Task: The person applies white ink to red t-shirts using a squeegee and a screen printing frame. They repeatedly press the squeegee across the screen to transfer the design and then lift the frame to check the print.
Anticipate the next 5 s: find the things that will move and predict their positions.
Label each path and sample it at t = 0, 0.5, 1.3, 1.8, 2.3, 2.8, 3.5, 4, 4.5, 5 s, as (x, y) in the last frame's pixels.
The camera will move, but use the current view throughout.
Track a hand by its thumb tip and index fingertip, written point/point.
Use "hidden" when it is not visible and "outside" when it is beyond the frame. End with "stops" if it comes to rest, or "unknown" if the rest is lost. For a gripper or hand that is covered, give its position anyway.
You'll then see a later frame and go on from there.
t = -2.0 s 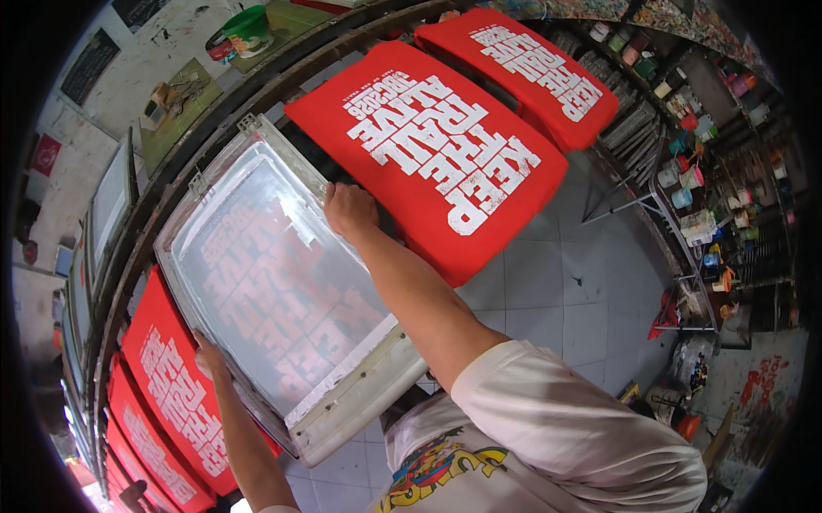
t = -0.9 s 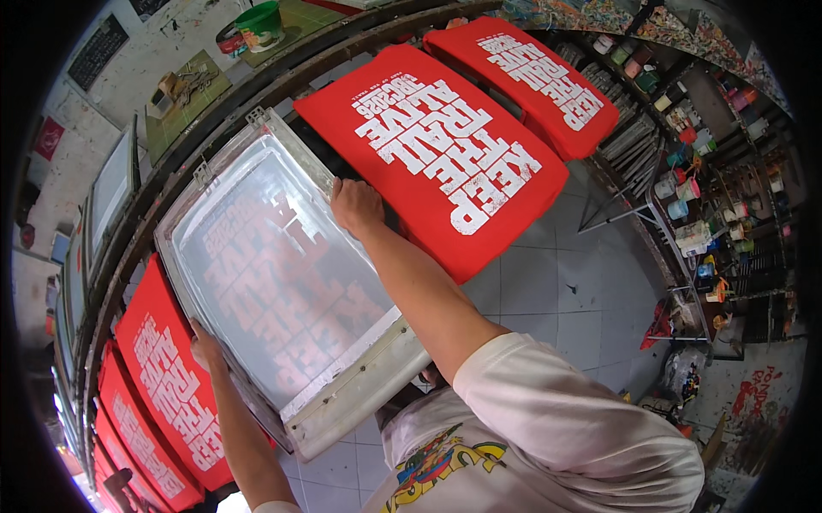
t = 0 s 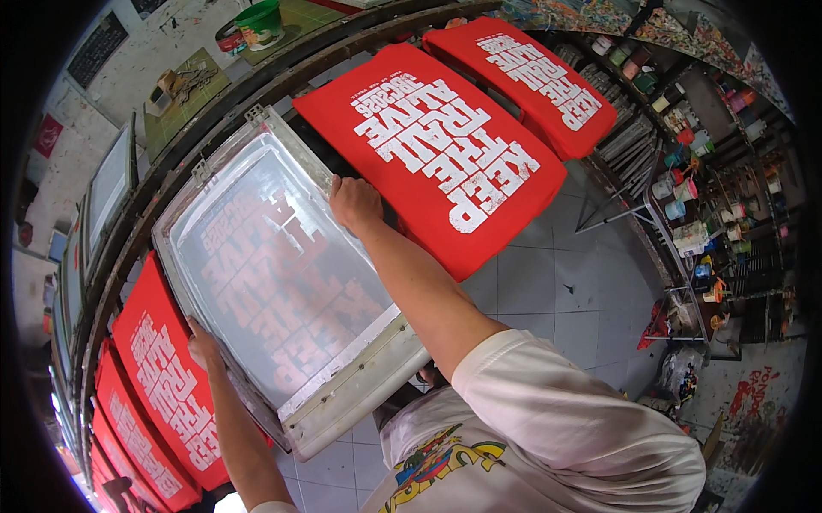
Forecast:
right hand: (337, 176)/(346, 195) (335, 177)/(345, 197) (335, 178)/(344, 198) (336, 177)/(344, 197) (339, 176)/(347, 196) (338, 177)/(347, 194) (343, 171)/(355, 184) stops

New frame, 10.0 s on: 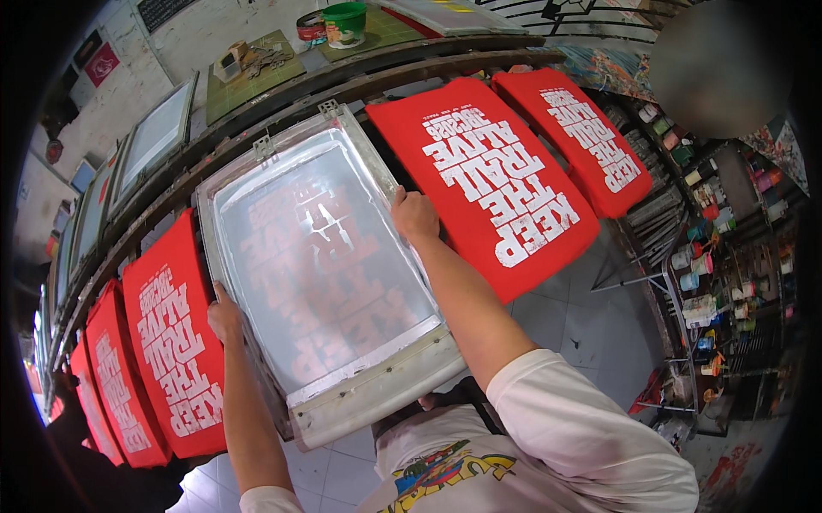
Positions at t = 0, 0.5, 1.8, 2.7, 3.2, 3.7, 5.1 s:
metal-handled squeegee: (378, 391) (378, 391) (378, 391) (374, 386) (374, 362) (367, 359) (383, 382)
left hand: (217, 279)/(227, 307) (219, 280)/(225, 303) (224, 281)/(240, 295) (295, 409)/(285, 393) (315, 403)/(308, 384) (302, 397)/(299, 375) (325, 422)/(316, 397)
right hand: (401, 187)/(407, 207) (406, 183)/(414, 204) (420, 179)/(427, 185) (450, 372)/(435, 360) (439, 336)/(424, 323) (440, 322)/(423, 315) (444, 342)/(434, 337)

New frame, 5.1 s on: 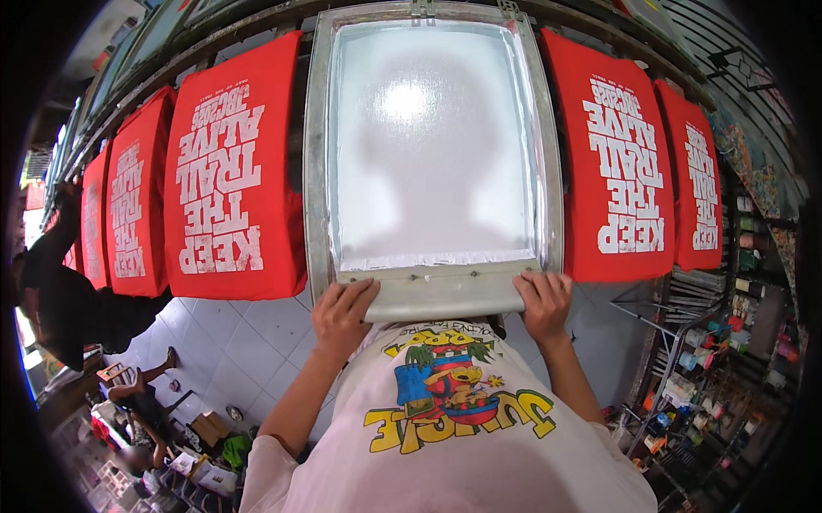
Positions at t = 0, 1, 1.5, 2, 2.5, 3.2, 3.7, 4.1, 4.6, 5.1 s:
metal-handled squeegee: (443, 294) (442, 313) (438, 240) (424, 24) (442, 300) (438, 295) (429, 59) (422, 45) (436, 297) (435, 292)
left hand: (368, 311)/(375, 284) (367, 331)/(375, 305) (362, 234)/(371, 206) (370, 37)/(360, 23) (358, 304)/(368, 277) (369, 298)/(373, 271) (365, 62)/(362, 45) (353, 55)/(335, 36) (367, 322)/(372, 297) (358, 313)/(346, 301)
right hand: (524, 287)/(519, 278) (523, 308)/(518, 298) (523, 222)/(516, 206) (494, 42)/(492, 28) (533, 288)/(528, 274) (518, 275)/(515, 265) (499, 63)/(497, 48) (509, 64)/(503, 45) (518, 306)/(512, 290) (515, 322)/(526, 293)

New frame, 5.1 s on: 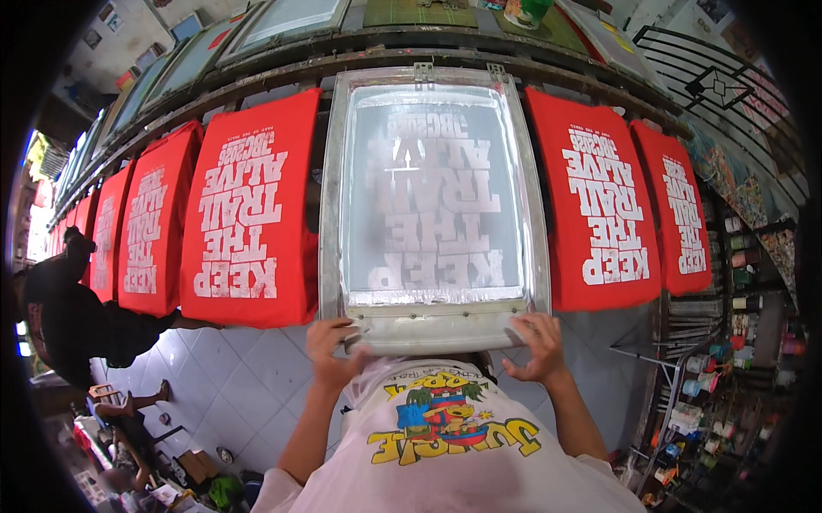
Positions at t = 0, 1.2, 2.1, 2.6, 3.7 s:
screen printing frame: (433, 205) (431, 199) (603, 345) (580, 335) (275, 274)
metal-handled squeegee: (434, 330) (434, 327) (520, 439) (515, 453) (267, 412)
left hand: (364, 339)/(353, 328) (315, 265)/(326, 285) (524, 359)/(496, 339) (485, 385)/(463, 372) (177, 360)/(197, 364)
right hand: (509, 349)/(517, 320) (557, 249)/(542, 271) (622, 455)/(613, 447) (624, 447)/(612, 440) (356, 348)/(376, 348)

